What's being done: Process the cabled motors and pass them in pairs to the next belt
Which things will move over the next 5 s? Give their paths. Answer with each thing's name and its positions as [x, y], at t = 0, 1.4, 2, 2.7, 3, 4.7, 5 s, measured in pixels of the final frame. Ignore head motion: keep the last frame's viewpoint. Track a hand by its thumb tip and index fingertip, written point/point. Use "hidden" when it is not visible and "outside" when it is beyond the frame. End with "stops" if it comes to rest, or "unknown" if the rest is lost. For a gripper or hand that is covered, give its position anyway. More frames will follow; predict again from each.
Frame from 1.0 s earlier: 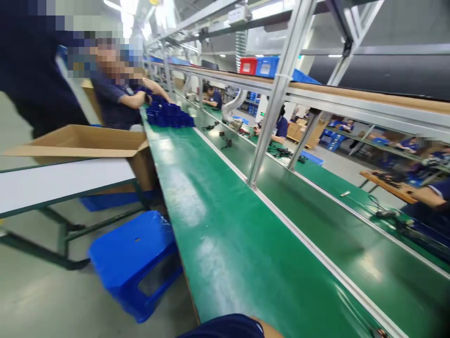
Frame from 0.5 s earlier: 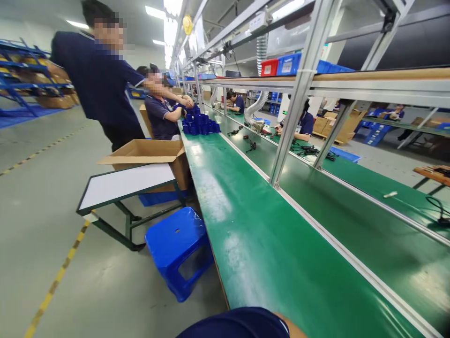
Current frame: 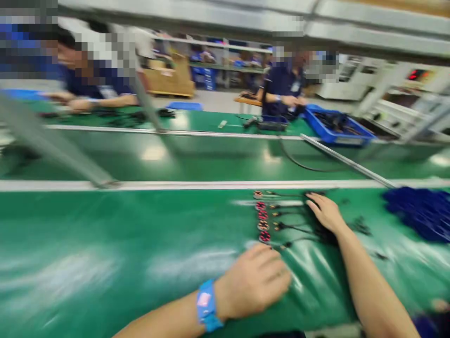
bunch of cabled motors: [309, 221] [316, 224] [317, 233] [376, 234] [401, 241] [408, 246] [408, 246]
copper-wound motor with black cable: hidden [262, 247] [253, 236] [311, 206] [339, 205] stops
left hand: [291, 292]/[292, 283] [262, 252]/[263, 249] [251, 241]/[250, 237] [305, 211]/[309, 205] [311, 263]/[322, 253] unknown

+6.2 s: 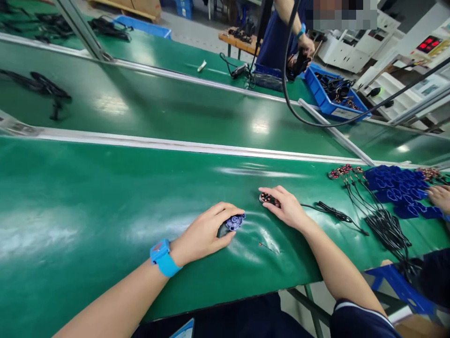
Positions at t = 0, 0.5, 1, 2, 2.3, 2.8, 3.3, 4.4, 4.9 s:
copper-wound motor with black cable: [267, 198] [264, 198] [235, 224] [235, 220] stops
left hand: [232, 229]/[245, 214] [236, 232]/[238, 200] [237, 237]/[237, 204] [237, 230]/[238, 226] [238, 234]/[231, 225] [242, 234]/[235, 220] [244, 224]/[230, 219] [230, 226]/[228, 218] [236, 227]/[232, 220]
right hand: [265, 203]/[260, 189] [265, 205]/[260, 192] [240, 232]/[238, 222] [240, 229]/[238, 217] [256, 222]/[249, 205] [253, 218]/[246, 213] [245, 231]/[234, 225] [241, 231]/[232, 222] [238, 228]/[233, 219]

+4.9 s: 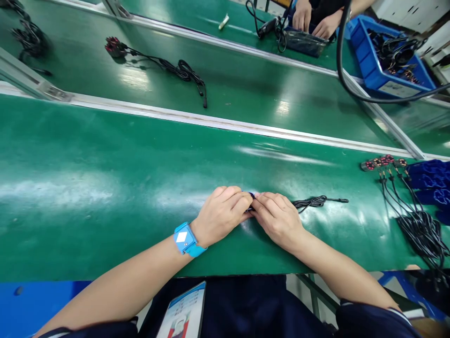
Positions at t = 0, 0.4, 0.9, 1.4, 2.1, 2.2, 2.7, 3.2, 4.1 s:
blue plastic motor housing: [251, 200] [252, 200] [259, 194] [312, 166] [365, 171] stops
copper-wound motor with black cable: [251, 202] [254, 203] [258, 196] [315, 165] [371, 169] stops
red motor with black cable: [116, 49] [116, 49] [116, 49] [116, 49] [116, 49] [116, 49] [116, 49] [132, 12] [160, 20]
red motor with black cable: [112, 42] [112, 42] [112, 42] [112, 42] [112, 42] [112, 42] [112, 42] [135, 8] [168, 24]
left hand: [255, 210]/[250, 202] [250, 211]/[256, 204] [258, 207]/[266, 202] [287, 206]/[306, 192] [276, 238]/[283, 227] [277, 241]/[285, 229] [280, 234]/[283, 229] [279, 223]/[278, 220] [285, 230]/[283, 223]
right hand: [255, 211]/[251, 201] [257, 217]/[258, 201] [313, 213]/[308, 204] [363, 219]/[366, 215] [329, 174]/[340, 165] [325, 174]/[328, 166] [248, 105]/[253, 96] [240, 94]/[245, 97] [249, 96]/[251, 102]

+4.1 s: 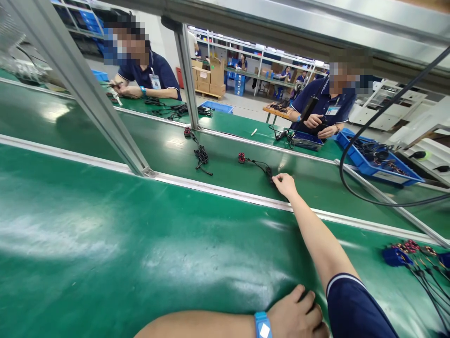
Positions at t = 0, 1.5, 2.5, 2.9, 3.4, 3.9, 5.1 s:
red motor with black cable: [242, 159] [313, 199] [297, 268] [303, 270] [308, 285] [300, 308] [300, 308]
red motor with black cable: [242, 156] [313, 196] [300, 255] [305, 257] [305, 257] [305, 257] [298, 273]
left hand: [327, 336]/[323, 323] [286, 197]/[296, 190] [296, 277]/[299, 257] [299, 280]/[295, 275] [306, 289]/[307, 276] [309, 309]/[305, 271] [302, 280]/[303, 275]
right hand: [273, 178]/[274, 182] [372, 269]/[359, 259] [413, 317]/[403, 304] [323, 292]/[315, 273] [322, 284]/[317, 288] [336, 298]/[318, 275] [314, 270]/[303, 260]

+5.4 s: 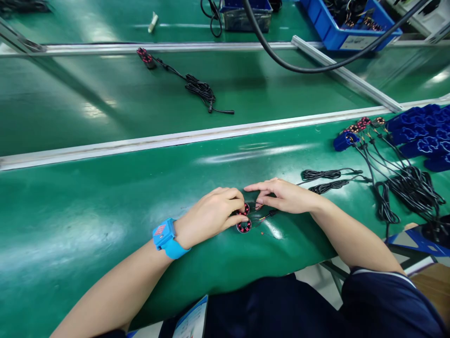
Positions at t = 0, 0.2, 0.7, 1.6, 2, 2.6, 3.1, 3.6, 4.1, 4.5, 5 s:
red motor with black cable: [149, 61] [149, 61] [149, 61] [149, 61] [116, 4] [185, 47] [266, 93] [255, 157] [241, 187] [231, 189] [238, 190]
red motor with black cable: [143, 53] [143, 53] [143, 53] [148, 27] [159, 29] [218, 71] [260, 99] [242, 151] [234, 170] stops
left hand: [248, 219]/[244, 214] [244, 203]/[239, 203] [210, 160]/[208, 170] [219, 165]/[215, 176] [225, 170]/[220, 179] [233, 161]/[227, 144] [256, 117]/[254, 106] [242, 164]/[236, 154] [236, 193]/[236, 187] [235, 196]/[232, 191] [240, 197]/[238, 188]
right hand: [259, 200]/[242, 190] [265, 182]/[252, 174] [246, 126]/[247, 107] [225, 85]/[224, 76] [221, 103]/[222, 97] [291, 133]/[289, 128] [334, 150]/[332, 146] [338, 157]/[330, 158] [311, 164]/[307, 164] [252, 187]/[240, 187] [263, 193]/[251, 191]

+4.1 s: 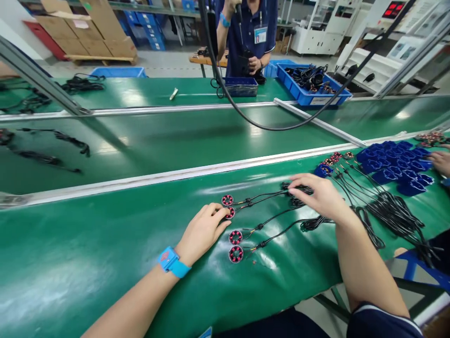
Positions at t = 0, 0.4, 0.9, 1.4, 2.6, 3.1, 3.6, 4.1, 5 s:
red motor with black cable: [229, 213] [224, 216] [230, 218] [232, 219] [232, 225] stops
red motor with black cable: [227, 200] [227, 200] [227, 200] [227, 200] [227, 200] [225, 199] [229, 206] [229, 213] [229, 212]
left hand: [229, 221]/[229, 216] [228, 224]/[225, 219] [233, 225]/[230, 216] [235, 226]/[233, 223] [229, 206]/[227, 191] [226, 204]/[224, 188] [233, 211]/[230, 207] [232, 218]/[229, 216] unknown
right hand: [291, 192]/[289, 192] [243, 214]/[232, 215] [254, 220]/[243, 219] [253, 219]/[238, 209] [253, 204]/[244, 192] [240, 207]/[233, 199] [240, 195]/[232, 190] [297, 187]/[295, 185] [253, 166]/[251, 162]

